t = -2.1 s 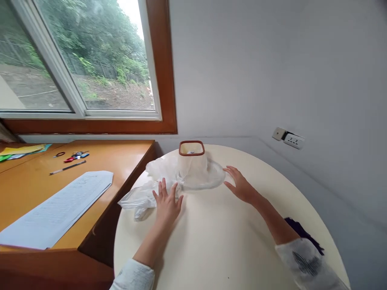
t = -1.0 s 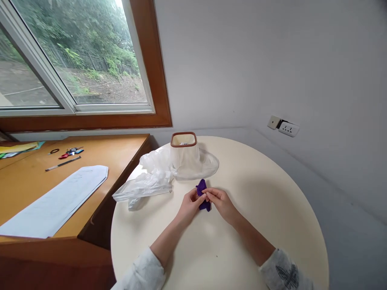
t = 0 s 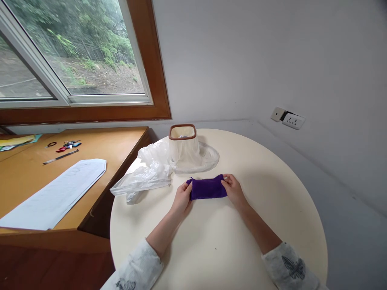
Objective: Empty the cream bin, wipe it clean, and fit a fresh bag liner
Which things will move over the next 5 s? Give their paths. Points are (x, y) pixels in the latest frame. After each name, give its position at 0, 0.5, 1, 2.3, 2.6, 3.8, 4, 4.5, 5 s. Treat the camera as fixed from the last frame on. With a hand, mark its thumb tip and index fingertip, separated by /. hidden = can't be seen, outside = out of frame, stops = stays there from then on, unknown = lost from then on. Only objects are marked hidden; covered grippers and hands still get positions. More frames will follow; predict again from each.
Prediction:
purple cloth: (207, 188) (203, 193) (207, 183) (209, 178) (209, 178) (212, 182) (212, 182) (214, 182) (216, 188)
left hand: (197, 181)/(198, 186) (202, 185)/(206, 189) (176, 173)/(173, 180) (171, 172)/(169, 177) (169, 170)/(171, 173) (175, 173)/(178, 173) (180, 177)/(180, 173) (180, 177)/(179, 170) (180, 177)/(180, 170)
right hand: (221, 179)/(222, 177) (201, 191)/(202, 190) (241, 171)/(242, 174) (251, 173)/(256, 178) unknown

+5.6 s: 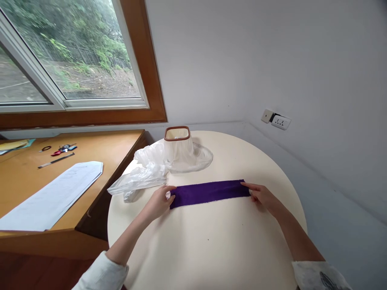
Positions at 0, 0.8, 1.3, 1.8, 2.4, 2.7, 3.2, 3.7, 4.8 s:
purple cloth: (209, 192) (209, 191) (209, 191) (201, 193) (185, 196) (187, 195) (187, 195) (190, 196) (191, 196)
left hand: (176, 196)/(179, 189) (190, 207)/(194, 194) (191, 207)/(194, 195) (169, 181)/(182, 185) (178, 190)/(182, 188) (183, 195)/(183, 192) (175, 186)/(175, 188) (176, 185)/(175, 189) (178, 191)/(178, 182)
right hand: (252, 194)/(242, 184) (246, 187)/(243, 177) (247, 192)/(250, 174) (227, 181)/(234, 171) (193, 185)/(187, 179) (198, 187)/(193, 184) (201, 190)/(190, 185) (198, 187)/(200, 189) (201, 185)/(204, 190)

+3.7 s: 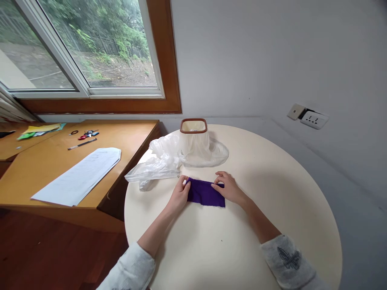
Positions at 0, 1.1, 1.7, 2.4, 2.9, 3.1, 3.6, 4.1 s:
left hand: (192, 180)/(190, 184) (193, 186)/(193, 177) (190, 185)/(191, 178) (181, 189)/(190, 178) (201, 194)/(203, 187) (198, 194)/(203, 188) (227, 205)/(218, 199) (224, 199)/(223, 196)
right hand: (213, 185)/(215, 187) (216, 182)/(219, 187) (216, 184)/(220, 187) (216, 184)/(220, 187) (222, 181)/(217, 177) (230, 185)/(218, 180) (227, 189)/(220, 189) (228, 187)/(221, 187)

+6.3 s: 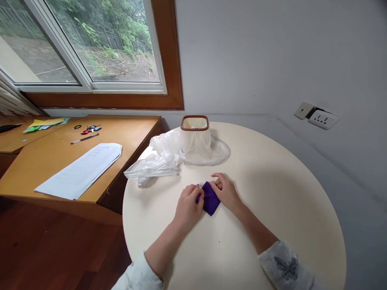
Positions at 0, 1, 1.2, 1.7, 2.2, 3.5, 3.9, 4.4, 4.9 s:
purple cloth: (209, 198) (189, 177) (189, 175) (189, 173) stops
left hand: (201, 196)/(205, 196) (202, 189)/(194, 176) (201, 186)/(193, 174) (200, 184)/(193, 172) (210, 200)/(209, 181) unknown
right hand: (212, 182)/(211, 178) (220, 178)/(218, 174) (219, 178)/(218, 174) (217, 179)/(217, 179) (232, 187)/(236, 192) unknown

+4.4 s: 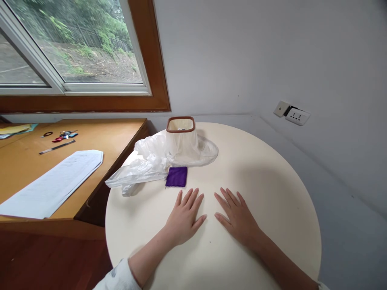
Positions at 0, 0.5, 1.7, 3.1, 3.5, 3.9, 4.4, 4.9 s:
lined cream bin with brown rim: (182, 140) (182, 140) (178, 141) (192, 141) (201, 142) (207, 142) (211, 147) (211, 163)
left hand: (204, 217)/(205, 195) (204, 216)/(204, 196) (183, 180)/(187, 175) (180, 179)/(184, 177) (180, 179)/(184, 179) (179, 180)/(184, 179) (180, 182)/(185, 180) (183, 181)/(184, 176)

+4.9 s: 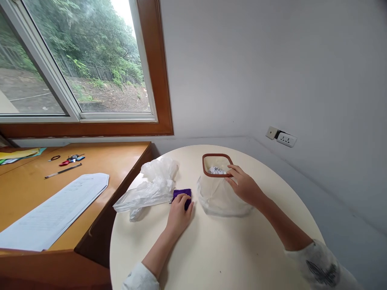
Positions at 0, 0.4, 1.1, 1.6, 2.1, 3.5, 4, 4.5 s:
lined cream bin with brown rim: (217, 184) (218, 219) (218, 220) (217, 220) (217, 220) (218, 217) stops
left hand: (192, 202)/(193, 197) (210, 231)/(193, 188) (213, 237)/(193, 190) stops
right hand: (229, 178)/(227, 178) (240, 218)/(232, 215) (235, 217)/(223, 213) (232, 218)/(225, 219) (231, 218)/(226, 220) (231, 214)/(226, 215) (233, 212)/(226, 211) (229, 214)/(223, 214)

